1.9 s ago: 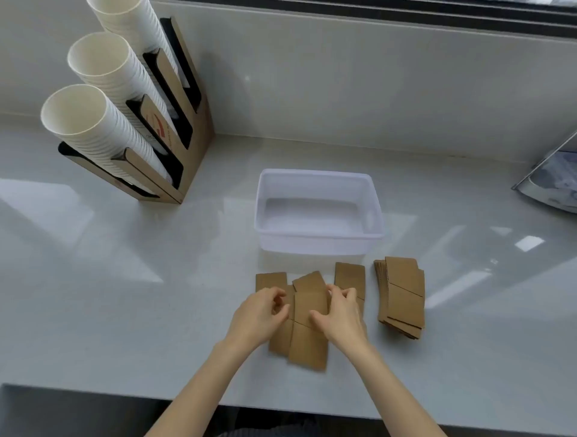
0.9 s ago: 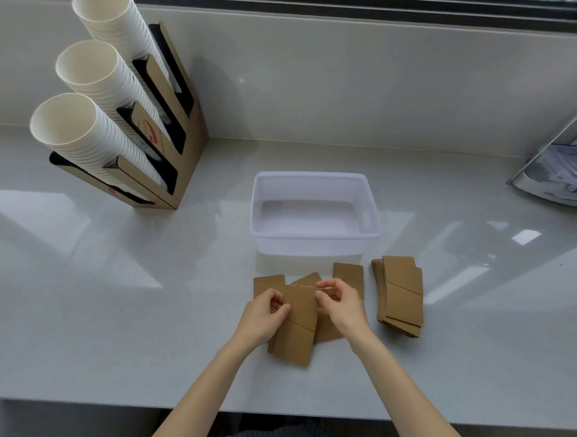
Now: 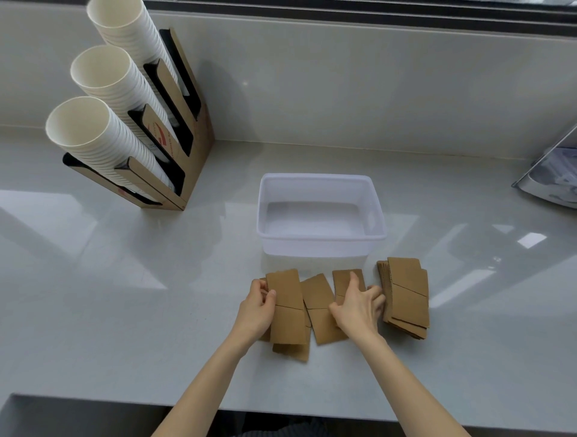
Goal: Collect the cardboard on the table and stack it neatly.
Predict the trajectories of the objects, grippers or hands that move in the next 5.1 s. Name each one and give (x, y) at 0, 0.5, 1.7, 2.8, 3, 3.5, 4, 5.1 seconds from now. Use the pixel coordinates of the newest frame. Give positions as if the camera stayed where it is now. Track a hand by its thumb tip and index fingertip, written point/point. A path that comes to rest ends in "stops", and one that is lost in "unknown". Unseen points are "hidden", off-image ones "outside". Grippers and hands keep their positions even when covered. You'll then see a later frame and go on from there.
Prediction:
brown cardboard sleeve: (287, 307) (283, 303) (273, 304) (261, 293) (258, 294) hidden hidden hidden
brown cardboard sleeve: (349, 296) (304, 291) (274, 295) hidden hidden hidden hidden hidden
brown cardboard sleeve: (323, 308) hidden (322, 309) (283, 296) (279, 298) (256, 299) (254, 299) hidden
brown cardboard sleeve: (296, 348) (296, 348) (296, 348) (296, 348) (296, 348) (289, 324) (289, 322) (231, 299)
left hand: (272, 286)/(273, 288) (275, 283)/(278, 284) (264, 283)/(266, 277) (265, 283)/(276, 278) (267, 284)/(273, 278) (243, 283)/(250, 280) (240, 284)/(246, 280) (238, 286)/(240, 280)
right hand: (336, 303)/(354, 273) (292, 300)/(310, 256) (313, 311)/(339, 291) (294, 282)/(298, 282) (290, 283)/(294, 284) (287, 314)/(308, 282) (310, 290)/(304, 277) (278, 282)/(287, 266)

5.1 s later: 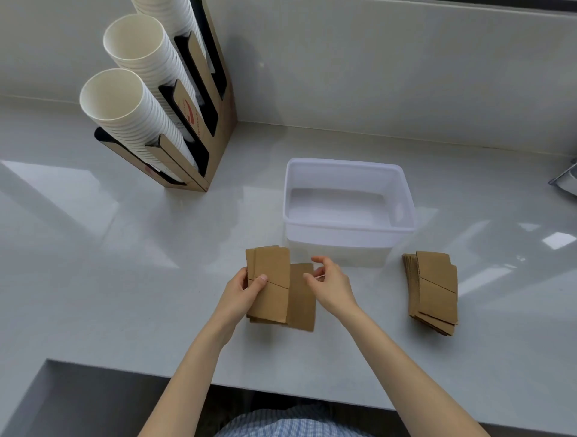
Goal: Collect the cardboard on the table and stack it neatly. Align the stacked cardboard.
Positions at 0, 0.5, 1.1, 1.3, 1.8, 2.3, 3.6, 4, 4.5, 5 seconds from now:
brown cardboard sleeve: (271, 285) (255, 284) (267, 285) (273, 282) hidden hidden hidden hidden hidden hidden
brown cardboard sleeve: (300, 296) (291, 295) (308, 284) (302, 289) (308, 297) (315, 300) (514, 278) (549, 279) (544, 280) hidden
left hand: (265, 271)/(266, 265) (250, 272)/(249, 266) (262, 274)/(266, 268) (276, 274)/(284, 269) (290, 276)/(293, 271) (294, 276)/(290, 272) (414, 266)/(400, 255) (437, 270)/(425, 262) (435, 272)/(416, 262) (428, 273)/(401, 269)
right hand: (304, 270)/(312, 254) (289, 297)/(309, 260) (313, 263)/(316, 243) (306, 266)/(310, 252) (307, 268)/(310, 259) (309, 278)/(303, 273) (435, 262)/(433, 254) (458, 268)/(455, 264) (450, 269)/(456, 266) (442, 273)/(439, 281)

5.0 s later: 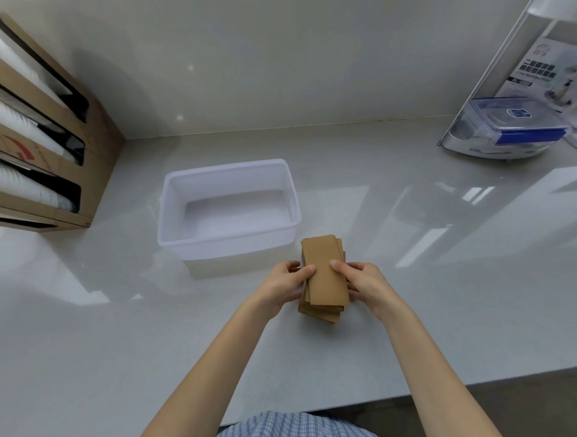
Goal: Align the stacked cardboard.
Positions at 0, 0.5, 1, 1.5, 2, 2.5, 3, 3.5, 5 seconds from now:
stack of brown cardboard sleeves: (324, 281) (305, 287) (267, 296) (216, 306) (184, 292) (204, 287) (196, 291) (192, 293) (202, 288)
left hand: (316, 264)/(301, 263) (296, 275)/(298, 270) (267, 281)/(270, 273) (230, 300)/(217, 270) (198, 315)/(191, 262) (216, 309)/(214, 256) (193, 318)/(194, 255) (189, 324)/(170, 262) (207, 313)/(200, 268)
right hand: (328, 261)/(338, 266) (308, 267)/(318, 269) (276, 271)/(280, 271) (229, 284)/(238, 279) (209, 303)/(237, 234) (213, 310)/(232, 241) (220, 313)/(230, 259) (221, 313)/(227, 266) (214, 311)/(237, 246)

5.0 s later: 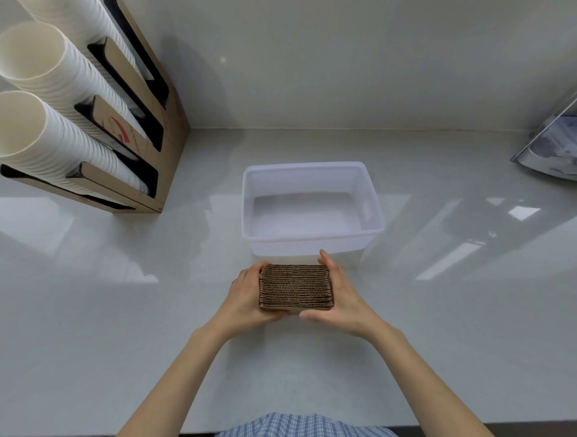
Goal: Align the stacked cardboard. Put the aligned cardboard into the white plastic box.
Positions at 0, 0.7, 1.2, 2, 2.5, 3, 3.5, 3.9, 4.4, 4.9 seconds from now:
stack of brown cardboard sleeves: (296, 287) (294, 287) (292, 287) (303, 243) (317, 229) (296, 188) (279, 192) (273, 208) (266, 207) (263, 208)
left hand: (293, 313)/(276, 265) (292, 311)/(277, 269) (287, 312)/(279, 269) (302, 261)/(288, 238) (295, 242)/(292, 227) (279, 188)/(283, 179) (237, 183)/(238, 176) (243, 197)/(246, 186) stops
right hand: (298, 311)/(318, 247) (298, 307)/(317, 246) (304, 311)/(321, 246) (295, 253)/(299, 234) (309, 229)/(306, 215) (285, 185)/(293, 171) (269, 184)/(285, 179) (262, 200)/(280, 197) (261, 195)/(267, 195) (254, 191)/(261, 199)

